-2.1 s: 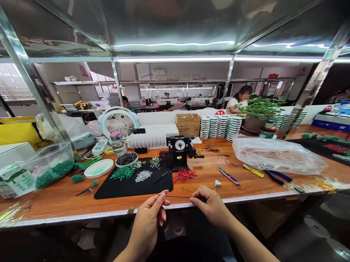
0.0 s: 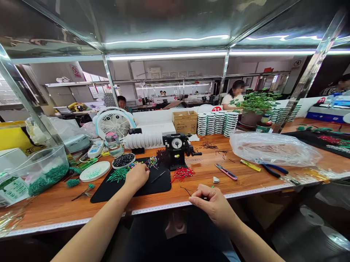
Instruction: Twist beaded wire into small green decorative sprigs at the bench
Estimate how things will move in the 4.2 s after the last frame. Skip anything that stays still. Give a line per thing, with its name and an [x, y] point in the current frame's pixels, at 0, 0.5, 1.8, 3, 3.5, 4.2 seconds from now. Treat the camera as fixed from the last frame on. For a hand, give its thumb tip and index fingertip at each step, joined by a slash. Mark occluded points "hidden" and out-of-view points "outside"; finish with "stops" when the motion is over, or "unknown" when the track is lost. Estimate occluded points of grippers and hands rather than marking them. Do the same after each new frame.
thin dark wire with black and green beads: [194, 197] [189, 194] [178, 181] [186, 187] [184, 188] [189, 191]
left hand: [151, 170]/[148, 171] [152, 164]/[152, 166] [171, 190]/[165, 187] [178, 190]/[178, 190] [178, 194]/[184, 190] [183, 203]/[187, 212]
right hand: [191, 197]/[193, 205] [180, 194]/[184, 201] [174, 179]/[176, 184] [184, 194]/[181, 192] [186, 191]/[186, 197] [191, 188]/[191, 191]

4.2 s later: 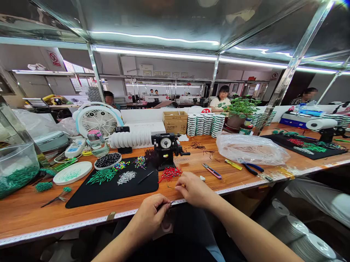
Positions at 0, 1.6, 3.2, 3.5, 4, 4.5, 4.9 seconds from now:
thin dark wire with black and green beads: [176, 191] hidden [177, 184] [176, 184] [165, 188] [158, 190] [155, 182]

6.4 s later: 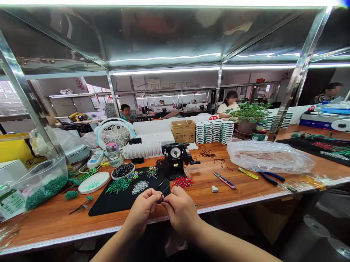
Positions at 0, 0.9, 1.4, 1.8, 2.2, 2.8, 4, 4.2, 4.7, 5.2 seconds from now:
thin dark wire with black and green beads: [162, 199] [162, 198] [161, 188] [159, 197] [159, 202] [173, 200] [163, 186] [163, 186] [161, 198] [165, 189]
left hand: [161, 193]/[161, 201] [162, 195]/[162, 201] [161, 194]/[162, 198] [159, 193]/[157, 198] [158, 192]/[158, 196] [158, 196]/[164, 193] [155, 197]/[164, 194] [157, 195]/[167, 193] [159, 192]/[161, 197] [161, 196]/[168, 197]
right hand: [166, 202]/[164, 206] [165, 202]/[162, 204] [164, 184]/[164, 186] [163, 202]/[160, 205] [164, 204]/[163, 205] [159, 183]/[158, 186] [168, 196]/[161, 199] [166, 185]/[165, 189] [161, 193]/[165, 194] [171, 192]/[166, 197]

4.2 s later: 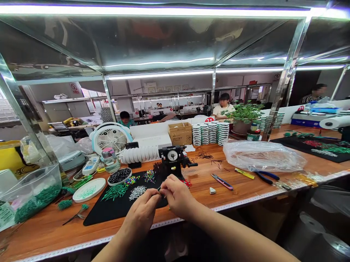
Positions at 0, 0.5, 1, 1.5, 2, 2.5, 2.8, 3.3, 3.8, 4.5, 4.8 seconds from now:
thin dark wire with black and green beads: [160, 191] [159, 204] [163, 195] [171, 201] [174, 202] stops
left hand: [155, 201]/[165, 198] [156, 197]/[158, 203] [159, 201]/[166, 203] [169, 194]/[172, 195] [172, 196]/[174, 199] [174, 198]/[173, 203] [174, 197]/[173, 201] [168, 194]/[168, 199] [170, 196]/[171, 201] [170, 198]/[170, 202] [172, 200]/[172, 203]
right hand: [164, 190]/[162, 194] [159, 198]/[163, 199] [168, 197]/[164, 203] [170, 185]/[172, 190] [172, 189]/[174, 190] [174, 195]/[176, 198] [174, 193]/[175, 198] [175, 194]/[177, 194] [171, 193]/[175, 196] [171, 202]/[175, 200] [172, 202]/[176, 203]

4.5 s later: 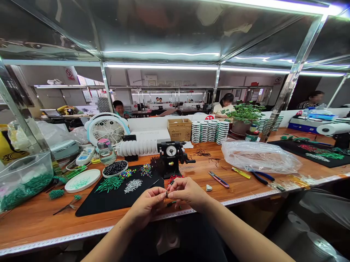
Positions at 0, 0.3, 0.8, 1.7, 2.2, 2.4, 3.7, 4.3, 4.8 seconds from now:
thin dark wire with black and green beads: [168, 199] [169, 200] [168, 202] [169, 204] [160, 209] [160, 211] [159, 225] [160, 223] [158, 231]
left hand: [166, 194]/[166, 197] [168, 195]/[168, 199] [172, 199]/[169, 204] [169, 202]/[164, 208] [163, 213]/[155, 219] [162, 215]/[155, 222] [156, 222]/[154, 228] [152, 222]/[157, 220] [155, 228]/[160, 242]
right hand: [168, 197]/[172, 196] [169, 198]/[172, 199] [169, 202]/[171, 198] [164, 197]/[168, 199] [160, 213]/[165, 212] [159, 215]/[165, 213] [160, 228]/[158, 229] [165, 223]/[162, 230] [164, 228]/[160, 235]

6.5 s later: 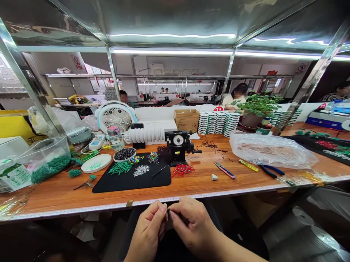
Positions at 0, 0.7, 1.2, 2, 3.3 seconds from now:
thin dark wire with black and green beads: [167, 214] [171, 216] [174, 215] stops
left hand: [167, 205]/[163, 220] [167, 208]/[167, 223] [168, 210]/[168, 224] [169, 209]/[170, 223] [171, 212]/[171, 225]

